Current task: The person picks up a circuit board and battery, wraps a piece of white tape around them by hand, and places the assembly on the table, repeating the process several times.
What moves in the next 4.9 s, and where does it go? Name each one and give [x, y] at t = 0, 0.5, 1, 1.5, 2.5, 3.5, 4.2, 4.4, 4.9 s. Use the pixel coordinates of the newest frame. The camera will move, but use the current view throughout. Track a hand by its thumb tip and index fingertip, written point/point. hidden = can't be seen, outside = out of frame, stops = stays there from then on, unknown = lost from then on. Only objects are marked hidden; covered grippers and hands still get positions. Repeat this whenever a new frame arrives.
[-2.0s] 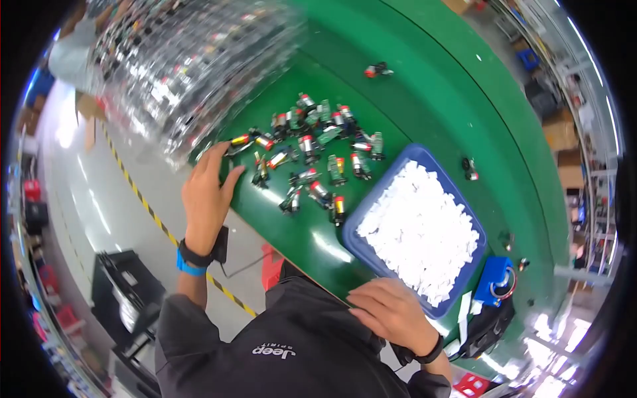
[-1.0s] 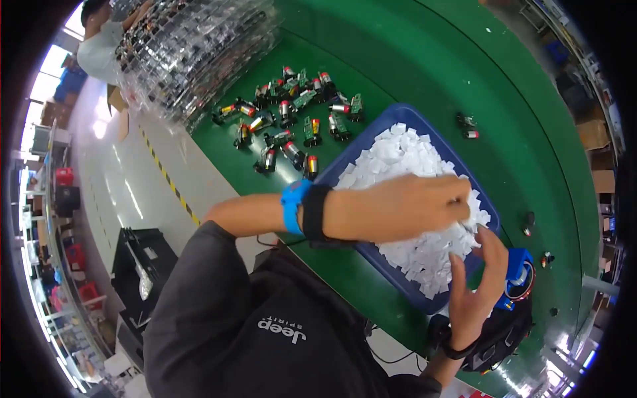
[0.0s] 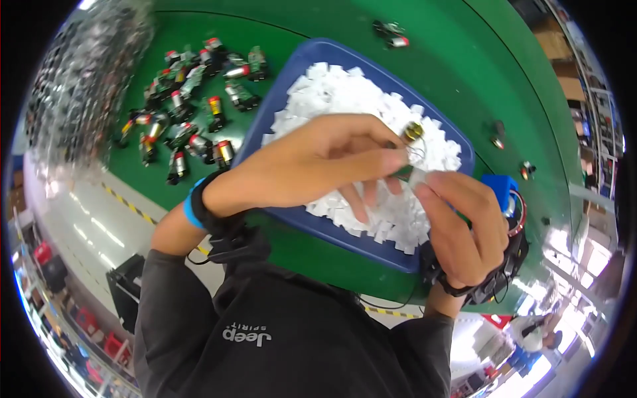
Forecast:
circuit board and battery assembly: [406, 154] [403, 154] [400, 145] [400, 143] [391, 180] [403, 202] [395, 170] [390, 164] [404, 156]
left hand: [398, 166]/[403, 159] [387, 185]/[393, 152] [388, 182]/[390, 144] [393, 178]/[392, 147] [374, 171]/[380, 157] [386, 233]/[396, 170] [381, 180]/[404, 155] [371, 181]/[397, 155] [390, 173]/[399, 140]
right hand: [425, 205]/[429, 191] [448, 165]/[463, 154] [414, 181]/[421, 161] [396, 186]/[409, 165] [402, 196]/[411, 164] [411, 219]/[434, 212] [407, 196]/[414, 187] [411, 185]/[418, 176] [423, 173]/[448, 163]

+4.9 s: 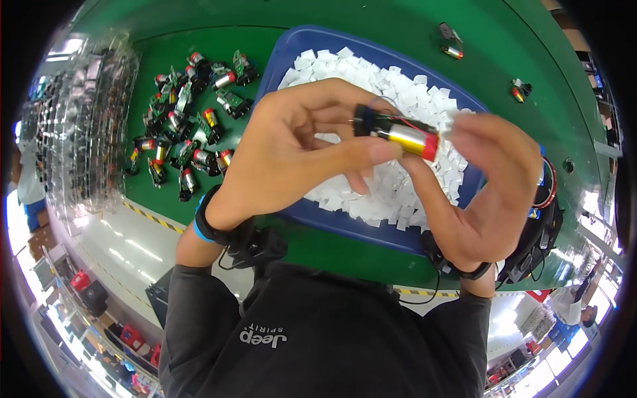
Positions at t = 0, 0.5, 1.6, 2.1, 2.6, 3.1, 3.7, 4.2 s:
circuit board and battery assembly: [398, 133] [404, 138] [397, 152] [393, 168] [387, 173] outside outside outside
circuit board and battery assembly: outside outside outside outside outside outside [277, 0] [404, 128]
left hand: [384, 157]/[391, 116] [383, 161]/[385, 111] [388, 176]/[391, 152] [384, 185]/[383, 169] [382, 188]/[390, 169] outside [259, 4]/outside [362, 142]/[379, 148]
right hand: [424, 149]/[447, 134] [405, 163]/[413, 140] [401, 167]/[412, 146] [397, 189]/[394, 151] [399, 200]/[411, 163] [427, 171]/[439, 121] [428, 165]/[440, 134] [416, 157]/[427, 144]

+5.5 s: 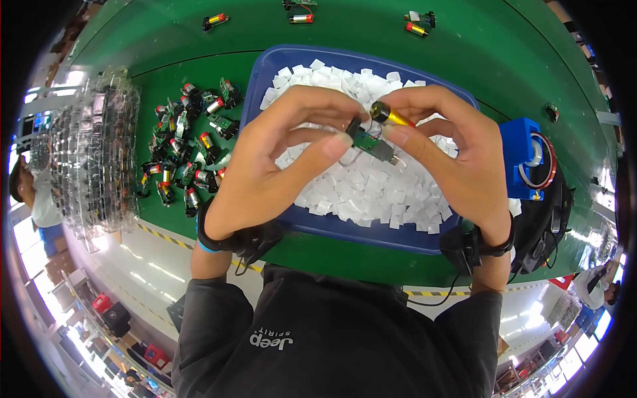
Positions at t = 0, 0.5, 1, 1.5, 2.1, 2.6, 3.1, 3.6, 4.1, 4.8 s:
circuit board and battery assembly: [380, 132] [367, 148] [345, 167] [340, 157] [336, 149] [351, 142] [354, 145] [347, 44] [270, 12] [270, 12]
circuit board and battery assembly: [301, 13] [301, 13] [301, 13] [301, 13] [301, 13] [301, 13] [301, 13] [301, 13] [221, 21] [389, 139]
left hand: [345, 142]/[344, 106] [354, 163]/[353, 148] [330, 135]/[339, 151] [341, 153]/[368, 135] [357, 177]/[369, 138] [344, 168]/[347, 114] [341, 163]/[344, 121] [341, 58]/[338, 40] [216, 16]/[203, 8] [356, 147]/[369, 124]
right hand: [392, 136]/[387, 101] [380, 157]/[380, 119] [378, 181]/[375, 155] [376, 183]/[377, 154] [387, 170]/[378, 146] [374, 179]/[387, 140] [372, 157]/[368, 143] [376, 156]/[375, 122] [393, 175]/[397, 139] [398, 148]/[406, 138]

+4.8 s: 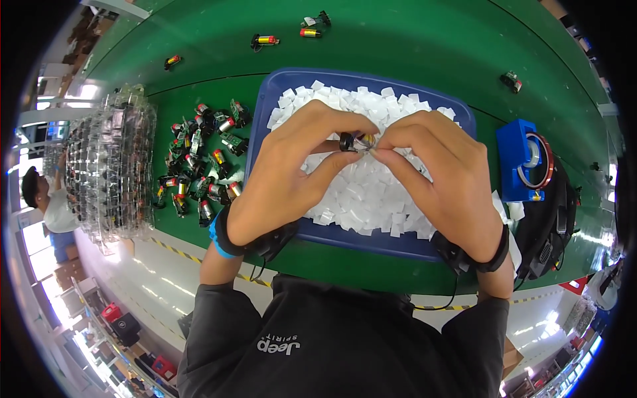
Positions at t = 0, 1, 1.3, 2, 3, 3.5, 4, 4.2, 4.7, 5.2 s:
circuit board and battery assembly: [358, 142] [357, 137] [368, 152] [364, 144] [327, 164] [276, 162] [320, 134] [325, 138] [340, 143] [355, 84]
left hand: [352, 157]/[360, 136] [339, 171]/[345, 171] [343, 191]/[347, 188] [354, 179]/[348, 136] [336, 152]/[351, 151] [353, 178]/[366, 148] [346, 172]/[346, 129] [344, 173]/[340, 124] [345, 174]/[344, 134] [356, 97]/[353, 78]
right hand: [390, 156]/[395, 146] [386, 149]/[388, 140] [383, 140]/[388, 112] [383, 160]/[379, 121] [385, 173]/[382, 159] [382, 171]/[376, 163] [384, 161]/[397, 131] [376, 188]/[389, 151] [371, 172]/[371, 159] [382, 151]/[384, 126]

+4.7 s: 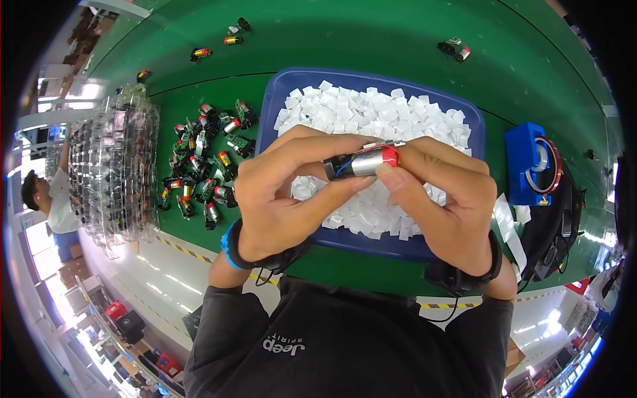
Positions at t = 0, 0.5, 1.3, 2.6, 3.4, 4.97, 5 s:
circuit board and battery assembly: [362, 160] [369, 89] [273, 34] stops
circuit board and battery assembly: [237, 32] [237, 32] [229, 41] [394, 136] [378, 132] [393, 174] [395, 172]
left hand: [358, 181]/[358, 141] [367, 99]/[363, 80] [231, 38]/[231, 23] [375, 134]/[408, 134] [367, 162]/[378, 137] [358, 146]/[381, 150] [360, 151]/[381, 152]
right hand: [384, 180]/[385, 166] [394, 156]/[396, 130] [391, 182]/[395, 154] [418, 165]/[421, 139] [415, 154]/[419, 141] [400, 191]/[398, 167] [401, 192]/[398, 166]

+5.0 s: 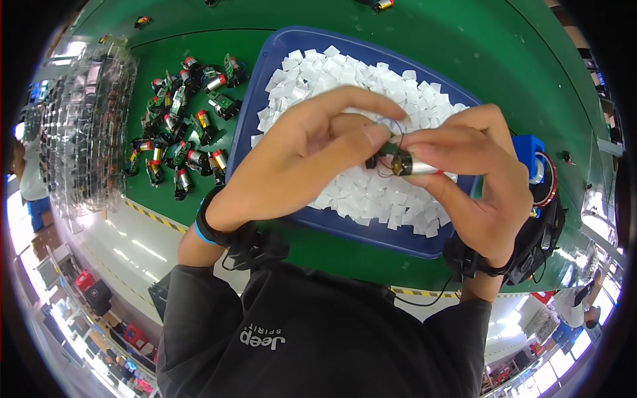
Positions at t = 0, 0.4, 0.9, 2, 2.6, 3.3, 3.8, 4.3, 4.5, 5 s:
circuit board and battery assembly: [398, 158] [396, 145] [385, 135] [367, 134] [367, 115] [219, 2] stops
circuit board and battery assembly: [379, 4] [379, 4] [379, 4] [379, 4] [379, 4] outside [416, 103] [406, 110] [406, 114] [404, 131]
left hand: [374, 131]/[394, 135] [383, 168]/[400, 125] [384, 158]/[386, 96] [369, 152]/[384, 107] [386, 139]/[391, 101] outside [371, 73]/[389, 98] [372, 111]/[390, 107] [369, 112]/[387, 107] [382, 146]/[389, 125]
right hand: [409, 183]/[417, 155] [419, 166]/[419, 141] [426, 171]/[460, 126] [421, 150]/[404, 134] [407, 144]/[393, 131] outside [412, 260]/[434, 277] [413, 168]/[413, 156] [426, 153]/[434, 141] [418, 142]/[428, 132]

